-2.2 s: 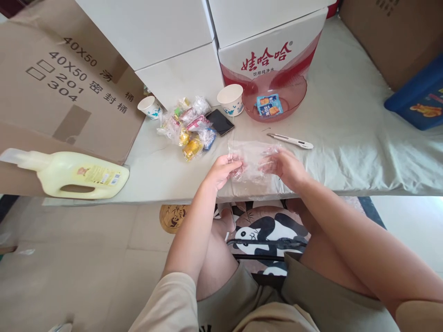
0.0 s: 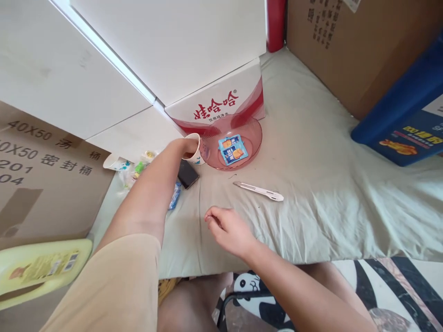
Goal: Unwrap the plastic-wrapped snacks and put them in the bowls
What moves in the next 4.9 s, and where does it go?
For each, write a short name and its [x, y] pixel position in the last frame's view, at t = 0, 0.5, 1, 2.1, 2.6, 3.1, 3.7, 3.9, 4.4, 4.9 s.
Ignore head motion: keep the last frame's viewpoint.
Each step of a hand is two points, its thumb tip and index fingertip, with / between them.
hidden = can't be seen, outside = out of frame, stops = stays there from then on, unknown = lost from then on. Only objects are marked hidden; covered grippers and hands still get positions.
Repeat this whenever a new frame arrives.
pink snack packets: [159, 186] [159, 186] hidden hidden [209, 205] [200, 206] [214, 220] [215, 225] [220, 229] [224, 243]
clear plastic wrap: [161, 185] [161, 185] hidden hidden [213, 206] [204, 206] [216, 222] [216, 225] [209, 231] [218, 247]
white utility knife: [260, 191] [260, 191] [260, 191] [262, 189] [228, 211] [258, 195] [273, 189] stops
left hand: [205, 154]/[205, 149] [162, 171]/[165, 169] unknown
right hand: [209, 220]/[205, 226] [205, 240]/[201, 245] [212, 251]/[209, 258] [261, 196]/[262, 189] [224, 226]/[226, 224] [253, 207]/[255, 203] [237, 228]/[229, 215] [244, 218]/[237, 212] [230, 244]/[231, 240] [230, 287]/[232, 290]

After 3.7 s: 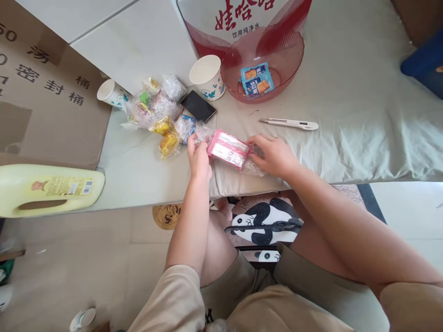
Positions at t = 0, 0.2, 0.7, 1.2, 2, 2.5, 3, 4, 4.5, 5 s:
pink snack packets: [229, 149] [230, 153] [237, 155] [241, 164] [241, 156] [262, 129] [255, 49] [261, 68] stops
clear plastic wrap: [230, 151] [231, 154] [224, 158] [234, 170] [244, 173] [222, 158] [217, 161] [224, 156] [234, 162] [242, 163]
left hand: [206, 138]/[202, 135] [209, 142]/[207, 137] [191, 139]/[190, 142] [221, 168]/[210, 171] [218, 155]/[217, 160] [191, 142]/[191, 149] [189, 138]/[188, 147] [189, 151]/[183, 143] [233, 172]/[232, 156] [237, 182]/[242, 167]
right hand: [253, 155]/[244, 146] [261, 146]/[252, 144] [248, 164]/[247, 164] [244, 199]/[244, 203] [242, 178]/[246, 154] [268, 139]/[255, 135] [246, 72]/[250, 29] [253, 170]/[256, 155] [262, 178]/[261, 167] [259, 168]/[260, 166]

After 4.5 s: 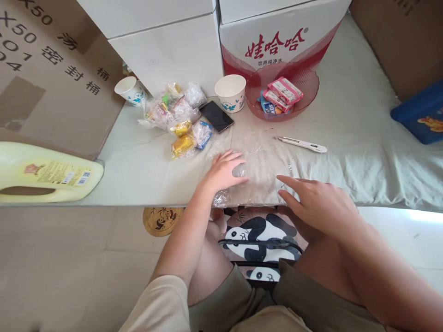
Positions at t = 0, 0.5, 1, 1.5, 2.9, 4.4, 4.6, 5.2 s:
clear plastic wrap: [249, 171] [259, 172] [255, 174] [251, 172] [264, 196] [248, 155] [249, 157] [254, 174]
left hand: [247, 180]/[247, 165] [251, 190]/[256, 176] [235, 181]/[238, 172] [219, 155]/[214, 150] [234, 169]/[233, 153] [239, 159]/[229, 156] [238, 156]/[228, 149] [236, 166]/[239, 166]
right hand: [280, 188]/[277, 178] [277, 178]/[275, 177] [277, 173]/[274, 173] [293, 151]/[295, 156] [285, 161]/[281, 154] [271, 160]/[271, 138] [269, 158]/[277, 132] [272, 163]/[269, 164]

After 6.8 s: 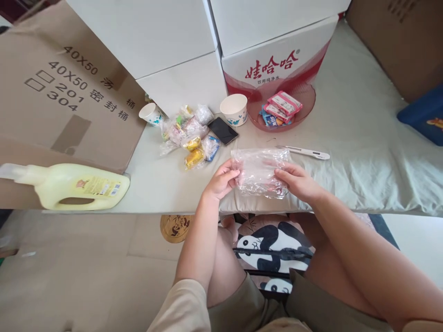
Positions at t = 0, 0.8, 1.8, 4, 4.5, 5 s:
clear plastic wrap: [260, 172] [255, 166] [229, 112] hidden hidden hidden
left hand: [242, 172]/[241, 165] [242, 166]/[236, 164] [226, 112]/[222, 111] unknown
right hand: [271, 169]/[261, 166] [265, 166]/[267, 165] [253, 167]/[248, 162] unknown

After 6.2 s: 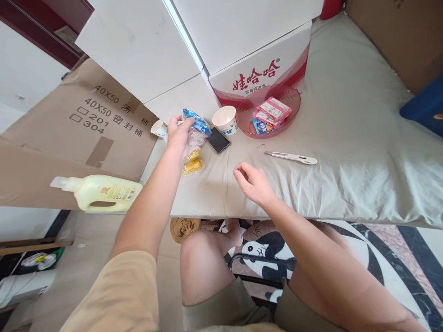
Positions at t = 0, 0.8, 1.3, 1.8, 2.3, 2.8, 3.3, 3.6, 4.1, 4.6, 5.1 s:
white utility knife: [293, 158] [293, 158] [286, 156] [267, 165] [247, 174] [276, 165] [271, 168] stops
dark blue snack packets: [197, 124] [242, 167] [229, 169] [238, 166] [235, 161] [248, 174] [242, 172] [241, 173] [240, 173] [239, 174] [242, 172]
clear plastic wrap: [197, 128] [244, 167] [232, 167] [246, 164] [245, 159] [256, 170] [255, 168] [254, 167] [245, 169] [244, 169] [246, 163]
left hand: [196, 117]/[186, 120] [243, 177]/[238, 162] [223, 170]/[216, 166] [229, 172]/[222, 164] [224, 166]/[218, 161] [230, 167]/[229, 165] [225, 166]/[225, 169] [218, 160]/[214, 157] [213, 167]/[209, 160] [218, 173]/[216, 171] [215, 170]/[212, 166]
right hand: [235, 172]/[234, 177] [245, 171]/[243, 162] [276, 161]/[274, 151] unknown

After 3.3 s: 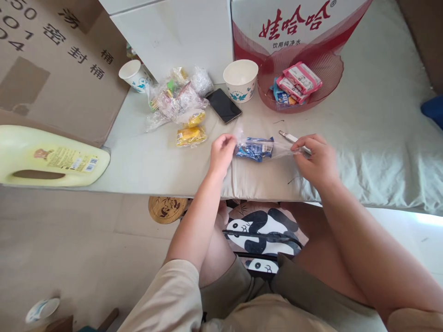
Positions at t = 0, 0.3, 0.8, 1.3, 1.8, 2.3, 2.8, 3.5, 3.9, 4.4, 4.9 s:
dark blue snack packets: [255, 148] [256, 149] [254, 150] [254, 150] [258, 149] [258, 150] [258, 149] [297, 136] [287, 91] stops
clear plastic wrap: [262, 148] [261, 146] [251, 148] [250, 148] [252, 142] [253, 165] [255, 168] [242, 156] [246, 158] [243, 160] [255, 162]
left hand: [238, 138]/[237, 142] [235, 128]/[227, 124] [222, 139]/[217, 128] [227, 147]/[226, 143] [221, 143]/[218, 138] [222, 139]/[215, 152] [248, 155]/[245, 163] [210, 139]/[213, 147] [217, 136]/[218, 149] [215, 139]/[223, 149] [223, 144]/[214, 131]
right hand: [296, 153]/[290, 152] [292, 151]/[288, 139] [285, 152]/[283, 143] [277, 157]/[274, 156] [285, 150]/[283, 137] [258, 181]/[251, 176] [254, 160]/[258, 140] [294, 134]/[301, 135] [324, 52]/[328, 51] [259, 156]/[258, 140] [299, 141]/[307, 124]

